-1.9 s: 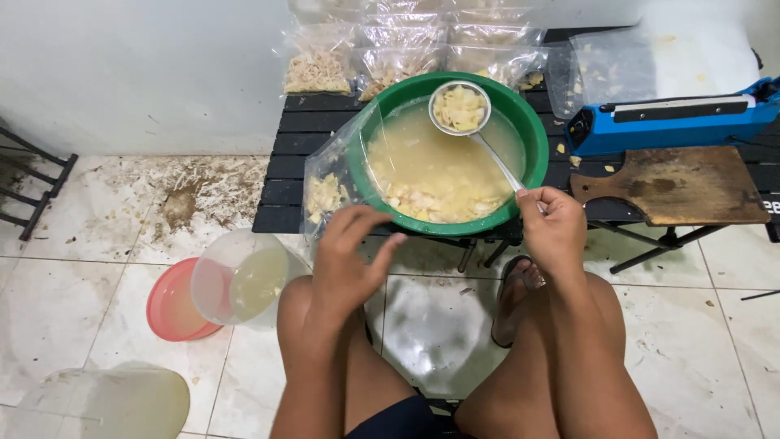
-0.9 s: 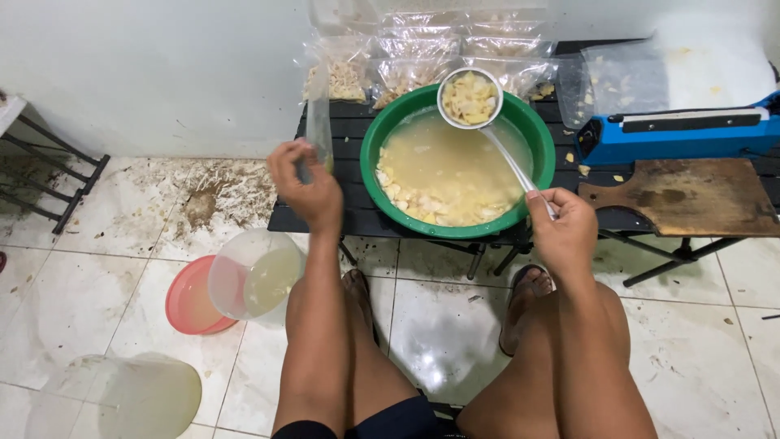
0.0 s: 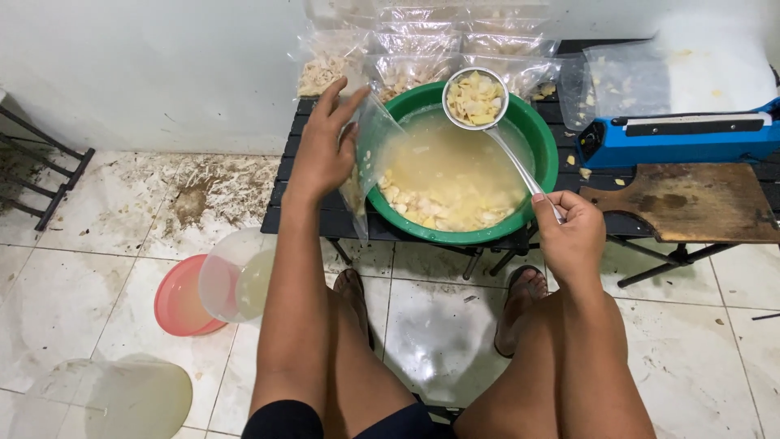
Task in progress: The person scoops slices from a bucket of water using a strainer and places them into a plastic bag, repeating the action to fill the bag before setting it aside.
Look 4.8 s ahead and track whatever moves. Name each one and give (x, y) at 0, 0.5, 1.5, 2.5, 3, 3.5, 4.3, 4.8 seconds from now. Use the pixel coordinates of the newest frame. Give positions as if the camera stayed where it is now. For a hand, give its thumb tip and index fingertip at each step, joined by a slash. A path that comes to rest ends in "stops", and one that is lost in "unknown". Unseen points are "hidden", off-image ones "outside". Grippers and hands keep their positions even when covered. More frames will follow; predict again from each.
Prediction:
metal strainer with long handle: (484, 115) (486, 113) (476, 114) (388, 136) (340, 162) (355, 149) (342, 129) (352, 135)
open clear plastic bag with slices: (366, 159) (346, 156) (332, 167) (312, 199) (320, 194) (295, 190) (288, 120) (293, 176)
left hand: (352, 129)/(368, 87) (312, 113)/(319, 108) (312, 131)/(315, 123) (319, 141)/(316, 120) (324, 146)/(317, 117) (289, 130)/(288, 118) (336, 142)/(329, 140) (286, 137)/(286, 109)
right hand: (538, 194)/(534, 211) (545, 199)/(537, 211) (542, 196)/(539, 207) (503, 170)/(511, 179) (439, 162)/(460, 162) (461, 136)/(469, 136) (432, 104)/(454, 119) (445, 111)/(458, 111)

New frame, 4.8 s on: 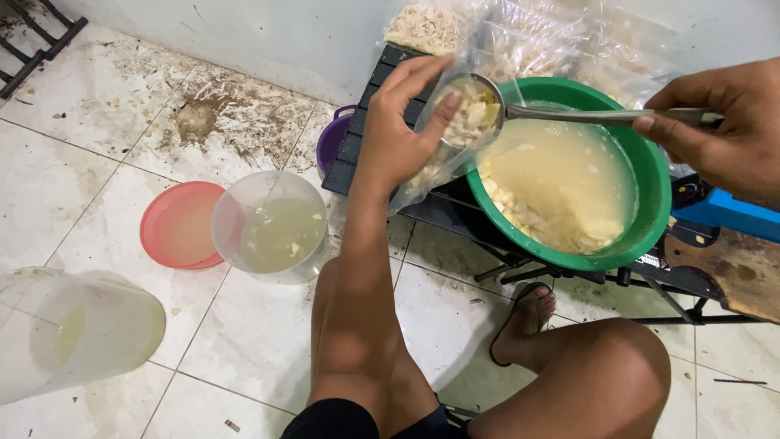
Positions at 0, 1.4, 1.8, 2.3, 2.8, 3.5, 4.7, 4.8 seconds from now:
metal strainer with long handle: (490, 111) (458, 152) (465, 163) (456, 185) (467, 173) (469, 179) (477, 180) (480, 171)
open clear plastic bag with slices: (445, 144) (451, 158) (466, 166) (473, 175) stops
left hand: (460, 95)/(453, 57) (469, 87)/(482, 82) (486, 113)/(495, 109) (498, 134)/(507, 137) (493, 129)/(501, 126) stops
right hand: (634, 122)/(644, 126) (555, 236)/(535, 209) (554, 266)/(528, 233) (531, 288)/(505, 252) (555, 286)/(523, 247) (564, 292)/(529, 245) (569, 298)/(537, 249) (569, 297)/(537, 248)

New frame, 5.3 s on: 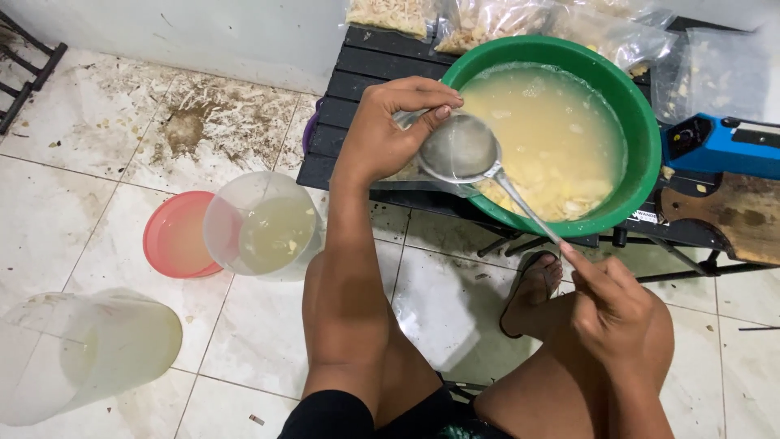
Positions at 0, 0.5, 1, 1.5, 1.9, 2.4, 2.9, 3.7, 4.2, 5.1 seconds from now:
metal strainer with long handle: (478, 160) (591, 123) (564, 149) (561, 143) (561, 143) (561, 143) (561, 143) (561, 143) (570, 142) (581, 89)
open clear plastic bag with slices: (424, 168) (426, 156) (425, 157) (423, 157) (425, 153) (409, 141) (401, 101) (419, 101) (426, 101) (431, 109)
left hand: (452, 110)/(462, 103) (446, 97)/(457, 93) (444, 100)/(454, 96) (443, 100)/(454, 96) (436, 94)/(446, 97) (397, 73)/(409, 67) (390, 124)/(388, 125) (409, 120)/(407, 121) (410, 119)/(409, 121) (416, 107)/(418, 104)
right hand: (597, 285)/(572, 251) (668, 271)/(664, 240) (635, 247)/(626, 222) (653, 241)/(694, 222) (505, 191)/(511, 159) (446, 120)/(444, 122) (432, 52)/(431, 55) (537, 72)/(547, 54) (617, 213)/(628, 211) (655, 140)/(649, 152)

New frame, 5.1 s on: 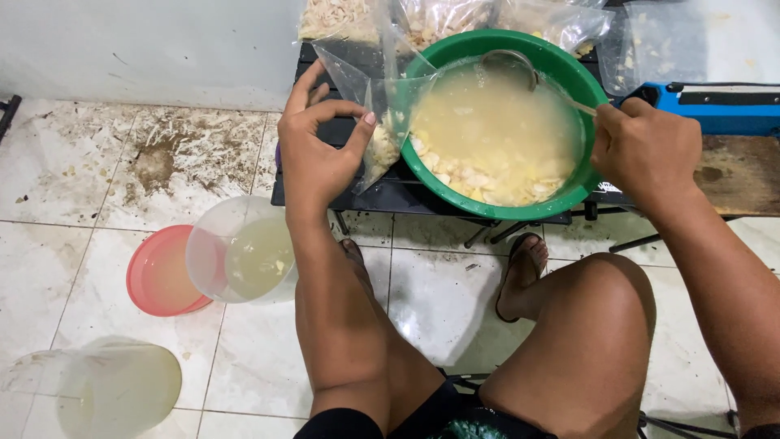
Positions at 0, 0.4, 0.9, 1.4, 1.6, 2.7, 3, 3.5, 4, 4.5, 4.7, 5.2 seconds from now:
metal strainer with long handle: (526, 76) (500, 99) (470, 123) (466, 122) (466, 123) (466, 122) (473, 120) (479, 125) (483, 123) (497, 119) (503, 117) (514, 121)
left hand: (368, 117)/(369, 114) (362, 97)/(367, 96) (344, 79)/(322, 45) (350, 70)/(348, 53) (357, 68)/(357, 50) (354, 79)/(358, 60) (350, 78)/(352, 60) (347, 79)/(350, 61) (346, 79)/(348, 60) (354, 80)/(354, 60) stops
right hand: (604, 114)/(601, 126) (582, 133)/(585, 126) (558, 142)/(563, 145) (557, 150)/(554, 146) (556, 152)/(552, 149) (551, 154)/(546, 151) (556, 153)/(551, 150) (567, 159)/(560, 157) (570, 156)/(565, 151) (584, 156)/(580, 151) (589, 155)/(587, 148) (605, 164)/(605, 151)

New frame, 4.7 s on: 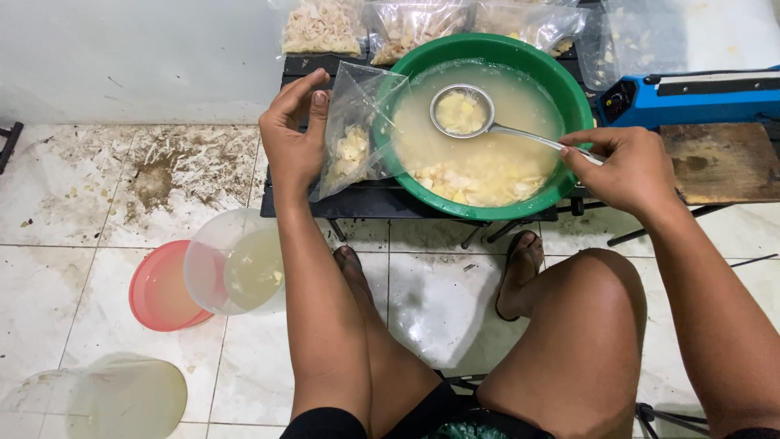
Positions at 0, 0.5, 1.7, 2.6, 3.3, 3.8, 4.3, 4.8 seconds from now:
metal strainer with long handle: (478, 119) (488, 123) (486, 118) (483, 106) (483, 105) (494, 64) (515, 77) (510, 84)
left hand: (324, 93)/(324, 73) (324, 93)/(323, 74) (325, 95)/(326, 77) (326, 98)/(325, 81) (287, 109)/(296, 101) (535, 321)/(517, 303) (500, 327)/(483, 308) (489, 319)/(472, 301)
right hand: (566, 152)/(565, 145) (582, 160)/(582, 147) (585, 165)/(584, 151) (573, 163)/(578, 146) (569, 165)/(573, 151) (566, 141)/(574, 123) (577, 160)/(582, 143) (574, 162)/(580, 144)

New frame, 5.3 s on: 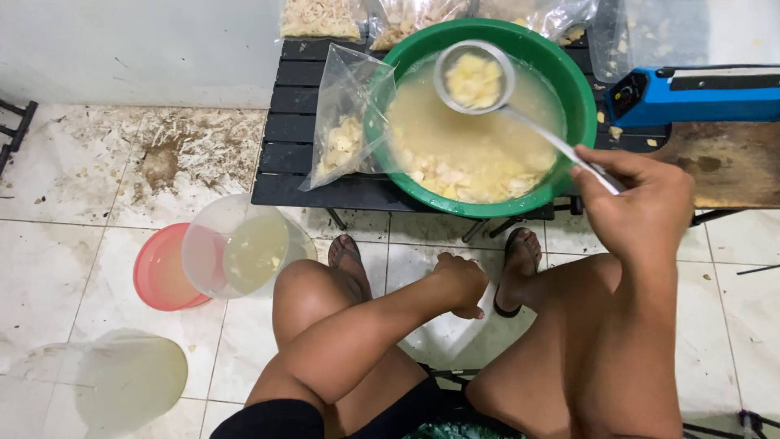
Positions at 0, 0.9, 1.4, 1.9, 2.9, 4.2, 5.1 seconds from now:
metal strainer with long handle: (490, 93) (494, 80) (523, 40) (495, 79) (523, 51) (496, 92) (519, 42)
left hand: (483, 317)/(465, 297) (485, 314)/(464, 298) (484, 315)/(467, 294) (483, 313)/(463, 294) (483, 307)/(464, 286) (479, 301)/(471, 275) (478, 297)/(468, 268)
right hand: (577, 169)/(582, 149) (562, 172)/(570, 154) (583, 165)/(597, 148) (558, 172)/(565, 156) (587, 168)/(598, 154) (563, 175)/(568, 162) (575, 166)/(584, 152)

